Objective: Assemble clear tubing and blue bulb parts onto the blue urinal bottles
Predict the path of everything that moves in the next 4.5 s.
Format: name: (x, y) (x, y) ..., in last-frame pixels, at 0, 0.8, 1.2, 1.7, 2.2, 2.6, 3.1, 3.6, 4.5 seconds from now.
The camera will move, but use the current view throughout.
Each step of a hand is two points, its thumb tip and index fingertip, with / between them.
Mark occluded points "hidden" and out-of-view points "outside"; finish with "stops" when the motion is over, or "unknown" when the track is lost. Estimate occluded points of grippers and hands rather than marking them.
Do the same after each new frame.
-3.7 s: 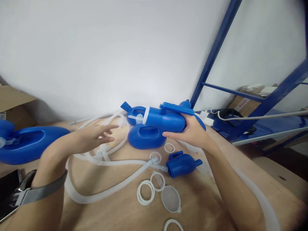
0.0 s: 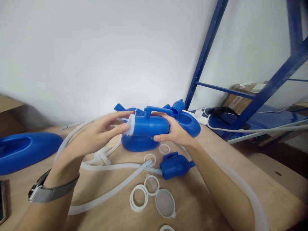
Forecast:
blue cup with handle and spout: (151, 126) (153, 127) (156, 126) (156, 129) (157, 130) (159, 135) (159, 126) (155, 132) (140, 144)
translucent lid with strap: (131, 125) (132, 129) (136, 129) (133, 134) (135, 136) (142, 143) (138, 129) (135, 135) (117, 151)
left hand: (129, 125)/(132, 111) (134, 138)/(137, 116) (138, 139)/(138, 117) (133, 147)/(136, 120) (137, 148)/(138, 124) (147, 149)/(149, 134) (140, 143)/(141, 114) (137, 149)/(139, 120) (89, 108)/(125, 103)
right hand: (150, 139)/(147, 114) (151, 138)/(148, 118) (154, 138)/(150, 117) (153, 146)/(149, 118) (155, 143)/(150, 121) (157, 146)/(152, 128) (158, 131)/(154, 116) (155, 131)/(151, 123) (136, 156)/(136, 132)

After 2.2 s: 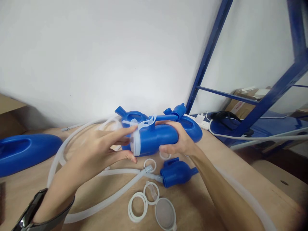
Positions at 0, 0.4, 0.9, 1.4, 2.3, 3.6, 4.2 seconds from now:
blue cup with handle and spout: (158, 137) (159, 141) (160, 132) (156, 138) (140, 151) (143, 141) (139, 143)
translucent lid with strap: (135, 142) (142, 149) (139, 135) (135, 141) (116, 158) (122, 136) (130, 126)
left hand: (137, 155)/(138, 130) (147, 155)/(149, 139) (141, 149)/(142, 120) (136, 155)/(140, 126) (89, 114)/(126, 107) (126, 140)/(135, 118) (126, 117)/(133, 130)
right hand: (156, 150)/(151, 127) (157, 153)/(153, 133) (159, 137)/(155, 121) (156, 137)/(152, 128) (136, 163)/(136, 138) (140, 146)/(140, 132) (136, 159)/(138, 126)

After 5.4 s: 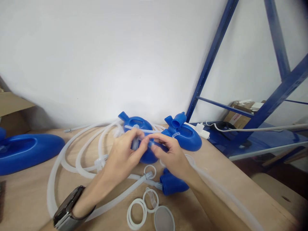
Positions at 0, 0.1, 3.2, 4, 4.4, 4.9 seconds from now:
blue cup with handle and spout: (150, 151) (150, 152) (174, 155) stops
blue cup with handle and spout: (173, 184) (173, 184) (170, 176) (159, 142) (160, 144) (155, 138)
white plastic ring: (137, 213) (137, 213) (141, 165) (144, 142) (143, 145) (135, 140)
left hand: (148, 137)/(144, 141) (147, 138)/(145, 142) (140, 171)/(147, 160) (146, 148)/(148, 133) (149, 157)/(147, 136) (140, 154)/(140, 130)
right hand: (151, 145)/(143, 141) (152, 145)/(146, 140) (171, 191)/(160, 171) (154, 148)/(150, 133) (153, 149)/(151, 133) (167, 145)/(174, 112)

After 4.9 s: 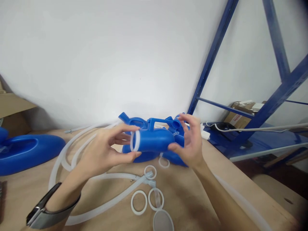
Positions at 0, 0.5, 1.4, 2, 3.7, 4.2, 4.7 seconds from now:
blue cup with handle and spout: (155, 139) (161, 145) (159, 157) (164, 136) (170, 129) (171, 128) (169, 132)
white plastic ring: (135, 141) (137, 145) (135, 153) (145, 134) (154, 124) (155, 124) (151, 128)
translucent lid with strap: (163, 221) (163, 221) (163, 221) (163, 221) (163, 221) (163, 221) (153, 157)
left hand: (140, 155)/(141, 131) (137, 160)/(144, 134) (140, 154)/(139, 160) (125, 157)/(129, 133) unknown
right hand: (167, 146)/(174, 113) (168, 158)/(156, 130) (160, 171)/(152, 146) (168, 135)/(162, 125) (173, 128)/(169, 119) (174, 127)/(171, 118) (171, 129)/(168, 121)

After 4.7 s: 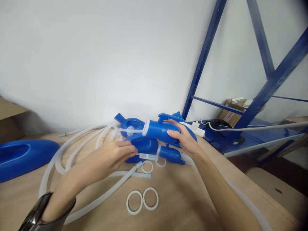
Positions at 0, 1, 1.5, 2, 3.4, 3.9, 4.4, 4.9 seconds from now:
blue cup with handle and spout: (163, 131) (148, 141) (156, 140) (160, 143) (145, 156) (146, 154) (142, 152) (141, 145)
translucent lid with strap: (147, 157) (128, 139) (134, 134) (138, 146) (125, 167) (130, 154) (133, 144) (135, 137)
left hand: (133, 154)/(135, 162) (127, 128)/(128, 119) (136, 140)/(133, 115) (141, 158)/(140, 133) (131, 158)/(127, 118) (138, 144)/(136, 116) (134, 128)/(141, 138) (134, 129)/(136, 141)
right hand: (165, 128)/(162, 121) (148, 143)/(145, 132) (159, 142)/(153, 127) (162, 145)/(155, 131) (147, 156)/(142, 146) (142, 148)/(139, 144) (142, 149)/(138, 141) (146, 141)/(149, 125)

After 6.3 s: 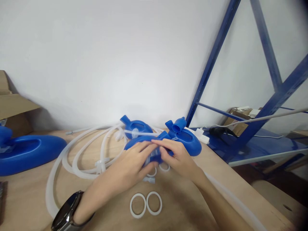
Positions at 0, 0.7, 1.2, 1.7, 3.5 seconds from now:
blue cup with handle and spout: (155, 156) (152, 158) (116, 127) (122, 138) (169, 131)
translucent lid with strap: (148, 157) (139, 155) (93, 125) (104, 131) (190, 124)
long clear tube: (54, 213) (54, 213) (54, 213) (54, 213) (41, 178)
left hand: (156, 162)/(160, 146) (149, 163)/(156, 143) (108, 120)/(107, 108) (118, 131)/(115, 127) (134, 149)/(136, 140)
right hand: (159, 146)/(149, 141) (157, 145)/(154, 152) (168, 150)/(163, 149) (157, 177)/(148, 163) (181, 129)/(179, 126)

